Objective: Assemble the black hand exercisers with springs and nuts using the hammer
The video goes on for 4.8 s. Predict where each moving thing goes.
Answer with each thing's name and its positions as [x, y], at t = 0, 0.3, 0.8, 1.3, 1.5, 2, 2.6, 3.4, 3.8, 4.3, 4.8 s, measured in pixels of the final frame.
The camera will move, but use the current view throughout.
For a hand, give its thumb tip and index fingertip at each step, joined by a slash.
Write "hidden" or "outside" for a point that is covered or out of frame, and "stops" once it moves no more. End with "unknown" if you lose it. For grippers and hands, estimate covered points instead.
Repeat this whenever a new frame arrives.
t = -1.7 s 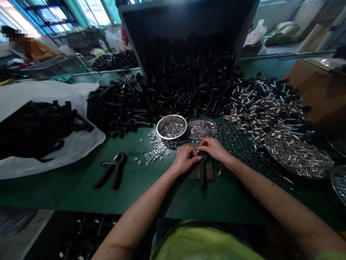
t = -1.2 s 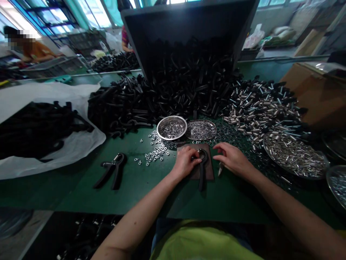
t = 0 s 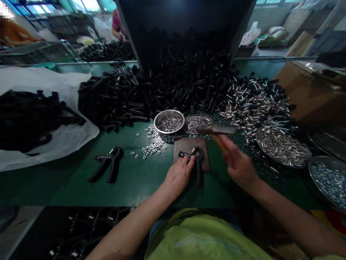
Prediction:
wooden-handled hammer: [227, 152] [221, 158] [226, 162] [222, 170] [222, 167] [241, 169] [250, 162] [253, 170] stops
assembled black hand exerciser: [195, 162] [195, 163] [196, 162] [195, 162] [195, 162] [104, 163] stops
black exerciser handle with adjustment slot: hidden hidden hidden hidden hidden hidden hidden [149, 111] [142, 145] [163, 145] [176, 163]
silver coil spring: hidden hidden hidden hidden hidden hidden hidden hidden hidden [202, 156] [196, 160]
left hand: [188, 168]/[195, 157] [188, 168]/[189, 161] [189, 167]/[188, 166] [188, 167]/[188, 166] [188, 167]/[186, 166] [99, 163]/[96, 164] [180, 102]/[179, 96] [143, 99]/[142, 97] [150, 145]/[150, 143] [165, 149]/[166, 147] [192, 165]/[191, 162]
right hand: [224, 154]/[217, 137] [218, 156]/[209, 143] [224, 168]/[212, 150] [222, 170]/[209, 153] [221, 170]/[210, 155] [237, 170]/[232, 159] [230, 152]/[223, 147] [238, 124]/[236, 125] [228, 126]/[225, 124] [200, 159]/[198, 155] [196, 160]/[193, 159]

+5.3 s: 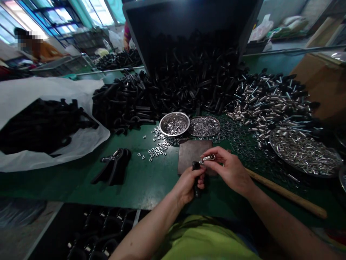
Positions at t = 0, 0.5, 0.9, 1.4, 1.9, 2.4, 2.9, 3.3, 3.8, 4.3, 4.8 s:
black exerciser handle with adjustment slot: [196, 178] [199, 176] [204, 171] [196, 170] [201, 166] [198, 168] [188, 166] [189, 168] [190, 166] [190, 163] [194, 163]
silver coil spring: [208, 158] [208, 160] [208, 157] [200, 155] [202, 152] [200, 153] [182, 148] [187, 150] [183, 149] [184, 147] [199, 153]
adjustment screw with black knob: hidden hidden hidden hidden hidden hidden [212, 144] [193, 160] [192, 162] [191, 159] [196, 162]
left hand: [207, 169]/[203, 171] [209, 169]/[205, 170] [216, 175]/[210, 172] [203, 164]/[203, 169] [206, 157]/[207, 165] [200, 155]/[204, 167] [185, 151]/[188, 157] [188, 156]/[190, 157] [187, 156]/[190, 156] [189, 154]/[187, 154] [201, 170]/[194, 157]
right hand: [206, 162]/[203, 157] [205, 163]/[202, 160] [205, 160]/[203, 157] [215, 142]/[214, 142] [207, 158]/[204, 158] [239, 105]/[238, 102] [215, 143]/[211, 138] [199, 165]/[193, 164] [198, 160]/[193, 157] [195, 159]/[194, 156] [182, 128]/[182, 129]

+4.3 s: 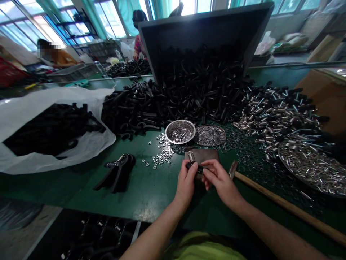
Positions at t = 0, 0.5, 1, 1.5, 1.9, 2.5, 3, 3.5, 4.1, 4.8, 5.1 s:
wooden-handled hammer: [280, 201] [280, 201] [280, 201] [280, 201] [280, 201] [280, 201] [280, 201] [280, 201] [277, 196] [275, 190] [244, 185]
black exerciser handle with adjustment slot: [197, 174] [200, 174] [201, 173] [200, 174] [199, 176] [202, 175] [191, 164] [196, 176] [197, 168] [201, 172] [200, 173]
silver coil spring: [191, 157] [206, 163] [208, 164] [208, 164] [208, 164] [208, 164] [202, 156] [199, 156] [203, 160] [207, 164] [206, 162]
adjustment screw with black knob: [199, 170] [202, 173] [203, 173] [203, 172] [203, 173] [204, 174] [194, 157] [193, 163] [202, 167] [203, 171] [203, 172]
left hand: [197, 165]/[194, 164] [208, 181]/[200, 167] [207, 184]/[200, 167] [206, 184]/[199, 168] [204, 181]/[199, 171] [207, 184]/[204, 164] [196, 161]/[194, 156] [189, 159]/[197, 162] [208, 177]/[203, 160] [208, 183]/[199, 167] [207, 182]/[199, 166]
right hand: [203, 170]/[201, 167] [189, 137]/[188, 137] [180, 130]/[179, 128] [207, 161]/[201, 160] [200, 171]/[196, 168] [211, 136]/[210, 138] [210, 143]/[209, 142] [203, 162]/[204, 164] [205, 165]/[204, 166] [247, 177]/[245, 172] [227, 172]/[217, 162]

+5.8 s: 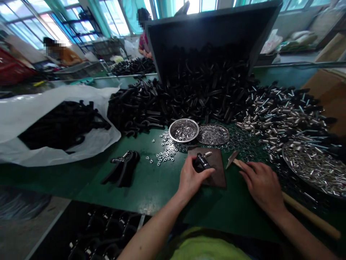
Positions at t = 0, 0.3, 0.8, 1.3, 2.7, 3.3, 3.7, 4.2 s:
wooden-handled hammer: [276, 192] [268, 185] [268, 185] [268, 185] [268, 185] [268, 185] hidden hidden
black exerciser handle with adjustment slot: [200, 163] [218, 178] [220, 185] [214, 182] [212, 183] [210, 192] [209, 189] [209, 189]
black exerciser handle with curved hook: hidden hidden [142, 126] [177, 155] [195, 173] [197, 176] [194, 181] [194, 181]
silver coil spring: [208, 155] [221, 157] [218, 158] [214, 158] [208, 170] [207, 171] [203, 167] [203, 167]
adjustment screw with black knob: [202, 161] hidden hidden hidden [214, 183] [213, 179] stops
left hand: [213, 171]/[200, 159] [201, 161]/[200, 153] [147, 125]/[144, 124] [179, 163]/[180, 155] [213, 187]/[201, 157] [211, 186]/[203, 163] [178, 133]/[178, 134] [180, 130]/[180, 131]
right hand: [241, 173]/[239, 162] [218, 167]/[213, 163] [218, 169]/[216, 167] [216, 165]/[211, 164] [210, 171]/[206, 178] [204, 174]/[207, 177] [195, 131]/[194, 134] [190, 129]/[188, 129]

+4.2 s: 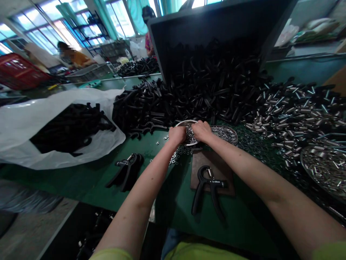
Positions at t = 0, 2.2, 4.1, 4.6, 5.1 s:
wooden-handled hammer: hidden [268, 183] [294, 194] stops
black exerciser handle with adjustment slot: [216, 197] [216, 196] [199, 177] stops
black exerciser handle with curved hook: [200, 188] [200, 179] [218, 184] [216, 188] [216, 188]
adjustment screw with black knob: [219, 183] [219, 181] [199, 168] stops
left hand: [185, 133]/[185, 133] [203, 193]/[209, 180] [220, 193]/[219, 177] [89, 136]/[84, 133] [177, 125]/[177, 123]
right hand: [195, 131]/[193, 132] [264, 189]/[256, 172] [250, 166]/[244, 162] unknown

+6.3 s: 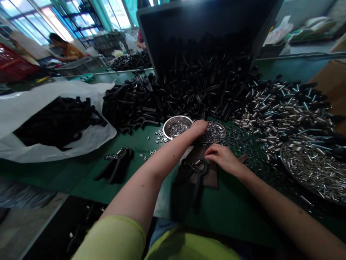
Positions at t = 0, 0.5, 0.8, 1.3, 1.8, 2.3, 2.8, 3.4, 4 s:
wooden-handled hammer: [265, 181] [265, 181] [265, 181] [265, 181] [265, 181] [265, 181] [256, 177] [248, 172] [229, 178]
black exerciser handle with adjustment slot: [185, 172] [185, 172] [185, 172] [185, 172] [186, 170] [189, 169] stops
left hand: [205, 130]/[206, 128] [203, 123]/[204, 122] [96, 101]/[99, 101] [29, 106]/[35, 110] [184, 164]/[184, 166] [196, 170]/[196, 171] stops
right hand: [206, 155]/[206, 157] [202, 159]/[201, 160] [200, 158]/[201, 160] [200, 158]/[201, 160] [201, 160]/[202, 159] [202, 160]/[202, 159] [227, 169]/[226, 165] [248, 177]/[239, 163] [226, 175]/[217, 165]

